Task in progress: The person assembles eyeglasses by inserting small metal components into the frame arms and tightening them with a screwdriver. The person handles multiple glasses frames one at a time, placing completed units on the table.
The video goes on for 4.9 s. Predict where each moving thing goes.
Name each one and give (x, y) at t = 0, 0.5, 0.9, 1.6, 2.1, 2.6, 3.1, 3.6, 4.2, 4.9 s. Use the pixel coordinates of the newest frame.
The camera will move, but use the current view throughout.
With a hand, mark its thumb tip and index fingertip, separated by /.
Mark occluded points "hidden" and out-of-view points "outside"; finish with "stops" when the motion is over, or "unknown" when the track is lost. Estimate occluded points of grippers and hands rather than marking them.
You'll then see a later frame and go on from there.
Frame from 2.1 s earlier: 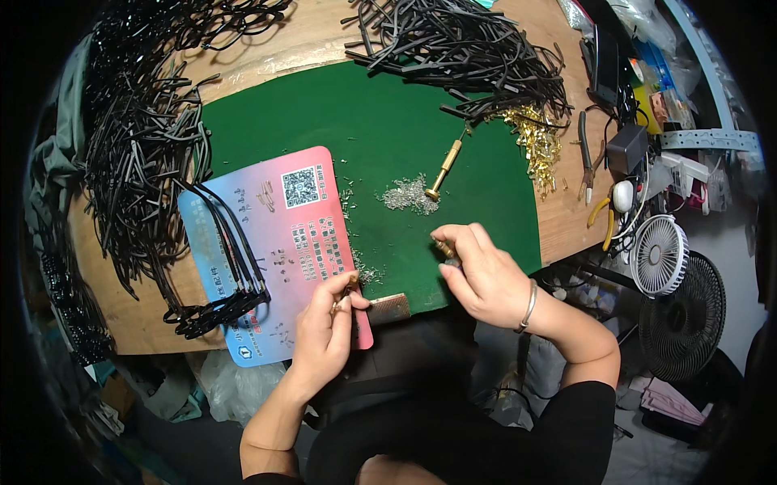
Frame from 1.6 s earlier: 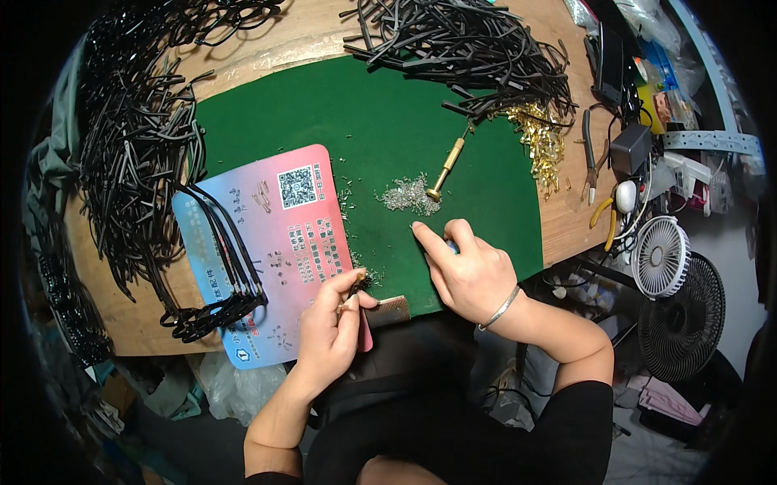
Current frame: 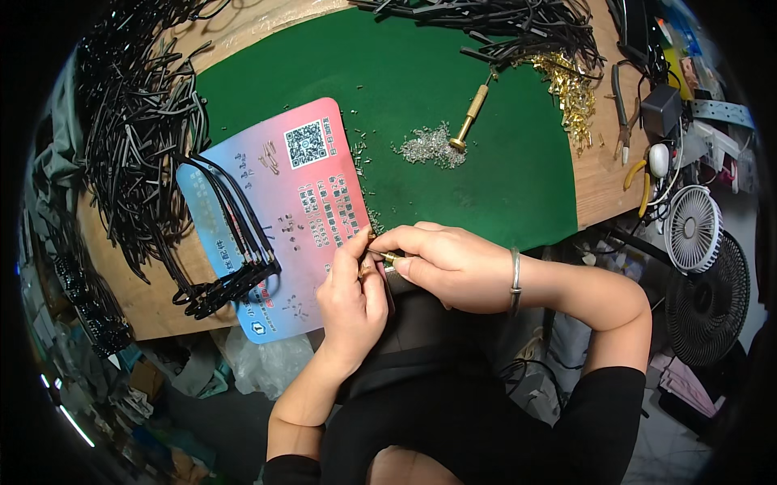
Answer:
green-handled brass-tip screwdriver: (392, 258) (389, 257) (388, 254) (434, 216) hidden hidden hidden (441, 235) (442, 277) (459, 244)
black eyeglass frame front: hidden hidden hidden hidden hidden (303, 59) (267, 30) (369, 232) (375, 298) (368, 313)
black temple arm: (364, 262) (361, 258) (360, 257) (333, 236) (358, 295) (362, 247) (328, 286) (303, 265) (286, 287) (304, 306)
black temple arm: hidden hidden hidden hidden (328, 366) (364, 315) (372, 312) (339, 315) (341, 306) (347, 320)
left hand: (364, 262)/(363, 226) (363, 265)/(362, 226) (360, 265)/(361, 227) (344, 243)/(358, 219) (332, 331)/(338, 250) (370, 252)/(371, 247) (351, 244)/(345, 236) (335, 249)/(333, 244) (338, 244)/(338, 236) (340, 255)/(342, 248)
right hand: (400, 263)/(374, 249) (394, 263)/(375, 250) (387, 263)/(377, 250) (430, 242)/(420, 206) (261, 27)/(272, 18) (350, 88)/(356, 75) (295, 31)/(303, 28) (423, 239)/(403, 229) (439, 281)/(419, 268) (456, 270)/(445, 224)

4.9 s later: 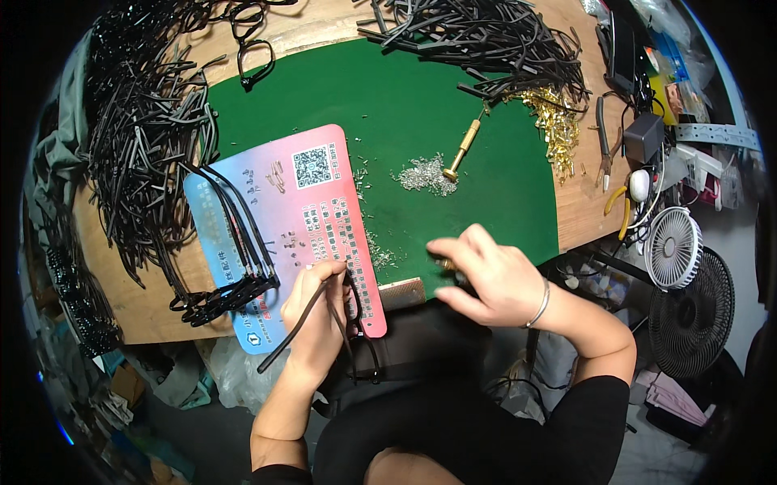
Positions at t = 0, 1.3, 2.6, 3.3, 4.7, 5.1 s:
green-handled brass-tip screwdriver: (449, 266) (410, 265) (397, 257) (439, 259) (446, 256) (423, 296)
black eyeglass frame front: (362, 327) (351, 329) (356, 328) (352, 252) (326, 248) (323, 245)
black temple arm: (301, 318) (267, 265) (284, 248) (270, 213) (240, 205) (227, 198)
black temple arm: (342, 333) (328, 327) (336, 326) (333, 298) (351, 370) (339, 366)
left hand: (338, 272)/(340, 265) (342, 263)/(346, 256) (343, 256)/(346, 252) (304, 222)/(295, 193) (375, 317)/(365, 309) (364, 309)/(356, 307)
right hand: (446, 289)/(438, 247) (400, 290)/(375, 269) (395, 274)/(377, 254) (426, 287)/(407, 251) (428, 275)/(405, 253) (416, 314)/(386, 300)

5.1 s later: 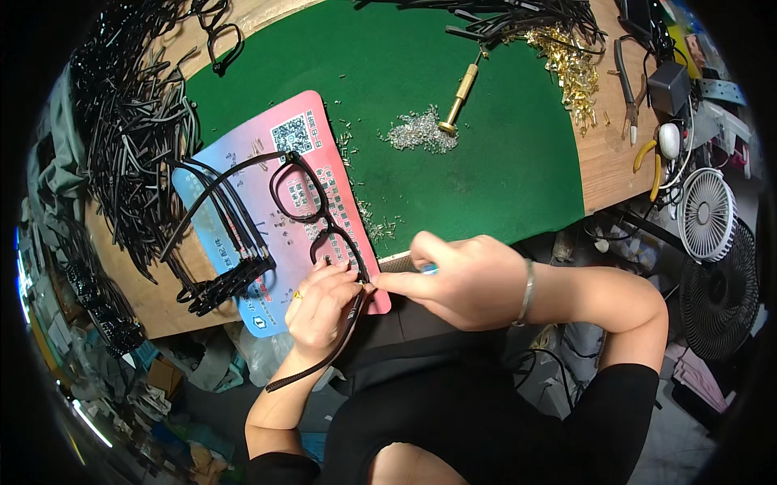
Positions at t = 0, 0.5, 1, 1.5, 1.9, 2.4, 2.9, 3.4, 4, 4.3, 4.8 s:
green-handled brass-tip screwdriver: (429, 269) (419, 263) (405, 264) (416, 250) (430, 232) (441, 226) (435, 226) (504, 50) (459, 244) (433, 241) (444, 243)
black eyeglass frame front: (322, 221) (328, 222) (327, 221) (313, 227) (237, 403) (239, 340) (248, 275) stops
black temple arm: (212, 188) (227, 194) (230, 189) (219, 112) (162, 350) (214, 203) hidden hidden hidden hidden hidden
black temple arm: (333, 353) (348, 360) (352, 359) (285, 358) (222, 352) (250, 187) (249, 197) stops
black temple arm: hidden hidden hidden hidden hidden hidden hidden (294, 313) (418, 278) (390, 280) (402, 282)
left hand: (368, 286)/(357, 284) (366, 288)/(363, 284) (374, 286)/(359, 286) (337, 298)/(306, 294) (207, 407)/(199, 390) (250, 243)/(233, 235) (105, 161)/(103, 153) (282, 287)/(264, 248) (408, 286)/(418, 262) (396, 287)/(407, 261) (402, 284)/(414, 261)
right hand: (421, 289)/(387, 276) (417, 288)/(379, 278) (414, 280)/(377, 264) (424, 274)/(394, 225) (425, 252)/(402, 209) (430, 245)/(416, 211) (427, 245)/(421, 215) (478, 58)/(493, 57) (437, 258)/(440, 244) (395, 261)/(401, 249) (403, 268)/(409, 256)

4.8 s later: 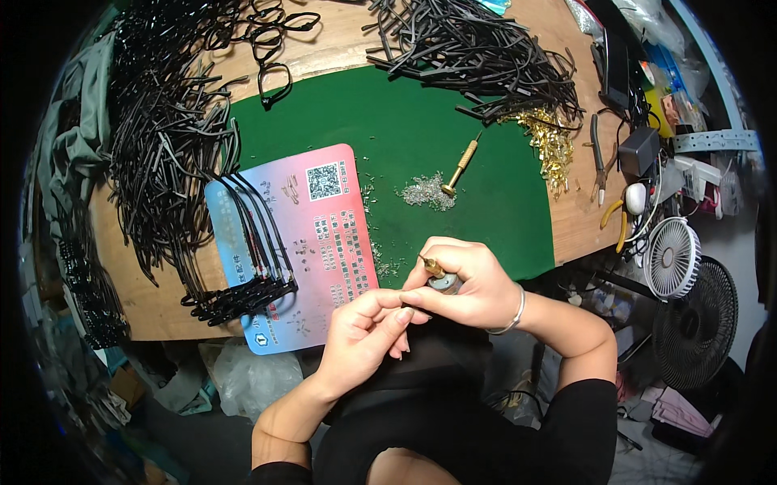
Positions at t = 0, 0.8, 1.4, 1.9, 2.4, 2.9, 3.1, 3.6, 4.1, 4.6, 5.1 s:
green-handled brass-tip screwdriver: (442, 278) (458, 248) (468, 231) (463, 230) (458, 229) (391, 287) (388, 289) (388, 285) (426, 282) (466, 244) (501, 210)
black temple arm: (404, 308) (367, 308) (375, 295) (367, 301) (369, 298) (379, 305) (378, 307) (381, 310) (349, 268) hidden hidden
left hand: (403, 311)/(414, 294) (366, 300)/(372, 273) (366, 283)/(369, 263) (360, 285)/(362, 265) (365, 284)/(366, 265) (369, 280)/(365, 261) (369, 280)/(366, 261) (367, 279)/(365, 258) (345, 273)/(344, 249) (423, 111)/(421, 83) (376, 85)/(371, 62)
right hand: (408, 294)/(413, 287) (425, 275)/(429, 218) (452, 249)/(441, 219) (447, 247)/(434, 214) (445, 251)/(426, 224) (400, 300)/(388, 279) (403, 300)/(382, 279) (386, 284)/(378, 277) (416, 301)/(391, 267) (439, 258)/(419, 211) (481, 215)/(485, 205)

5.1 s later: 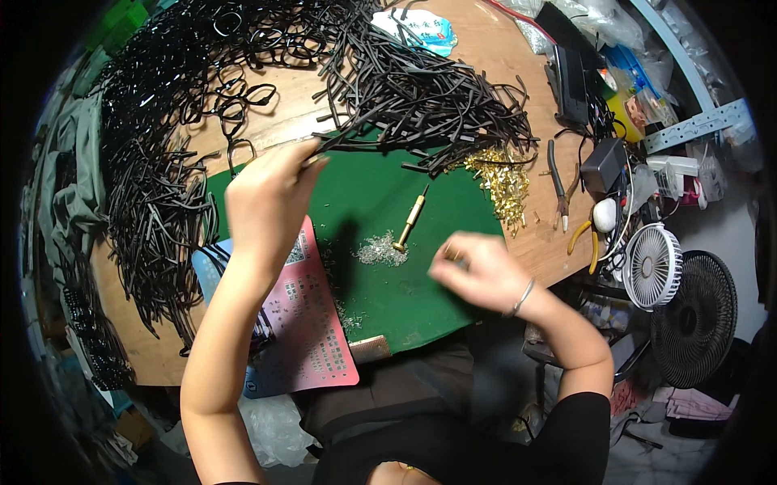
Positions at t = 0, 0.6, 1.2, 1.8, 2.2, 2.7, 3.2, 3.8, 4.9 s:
green-handled brass-tip screwdriver: (455, 256) (491, 209) (376, 319) (393, 341) (384, 326) (430, 294) (424, 296) (349, 338) (357, 336)
black temple arm: hidden hidden (337, 369) (340, 371) (344, 374) (333, 341) (317, 348) (329, 349) hidden
black temple arm: (346, 131) (278, 361) (355, 354) (363, 358) (357, 356) (346, 327) (329, 331) (332, 334) (328, 326)
left hand: (318, 161)/(312, 140) (250, 343)/(258, 329) (354, 359)/(362, 345) (364, 364)/(378, 352) (351, 357)/(360, 336) (339, 334)/(343, 314) (328, 335)/(332, 314) (330, 342)/(327, 314) (324, 331)/(326, 305)
right hand: (435, 264)/(441, 252) (456, 211)/(468, 214) (356, 338)/(355, 324) (361, 354)/(360, 346) (364, 353)/(376, 310) (417, 308)/(401, 283) (417, 306)/(398, 284) (357, 352)/(339, 332) (357, 346)/(350, 325)

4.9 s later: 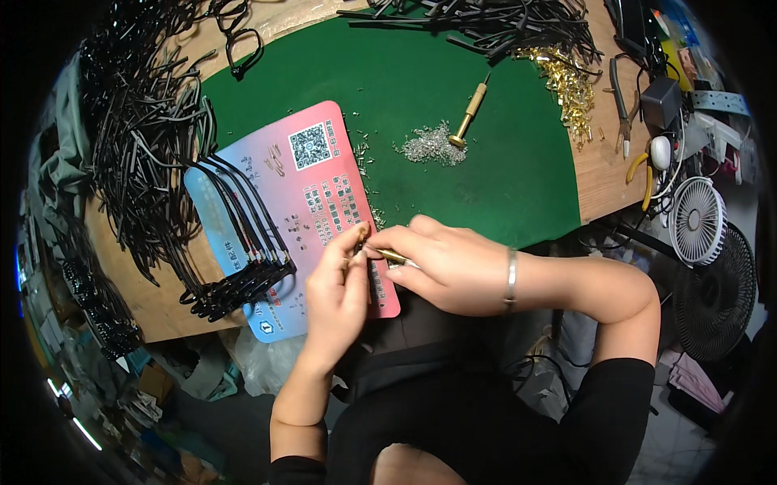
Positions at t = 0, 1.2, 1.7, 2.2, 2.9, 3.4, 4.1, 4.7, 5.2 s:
green-handled brass-tip screwdriver: (398, 258) hidden hidden hidden (429, 241) (464, 235) (459, 233) (446, 223) (452, 240)
black eyeglass frame front: (239, 35) (248, 44) (265, 35) (296, 21) (384, 292) (371, 297) (373, 303) (364, 308) (362, 306)
black temple arm: hidden (374, 330) (389, 310) (377, 298) (374, 295) (375, 288) (387, 298) (389, 305) (389, 297)
black temple arm: (359, 246) (348, 277) (339, 271) (302, 257) (275, 262) (291, 286) (311, 301) (302, 283) (312, 298)
left hand: (355, 253)/(356, 220) (368, 265)/(374, 259) (364, 242)/(358, 234) (353, 241)/(348, 233) (340, 234)/(338, 230) (341, 241)/(342, 235) (332, 256)/(346, 234) (337, 256)/(353, 236) (339, 260)/(354, 238)
right hand: (400, 271)/(388, 244) (278, 70)/(297, 52) (261, 32)/(269, 29) (355, 68)/(341, 52) (434, 265)/(410, 230) (461, 262)/(449, 217) (458, 252)/(425, 227) (437, 248)/(409, 222) (450, 254)/(420, 229)

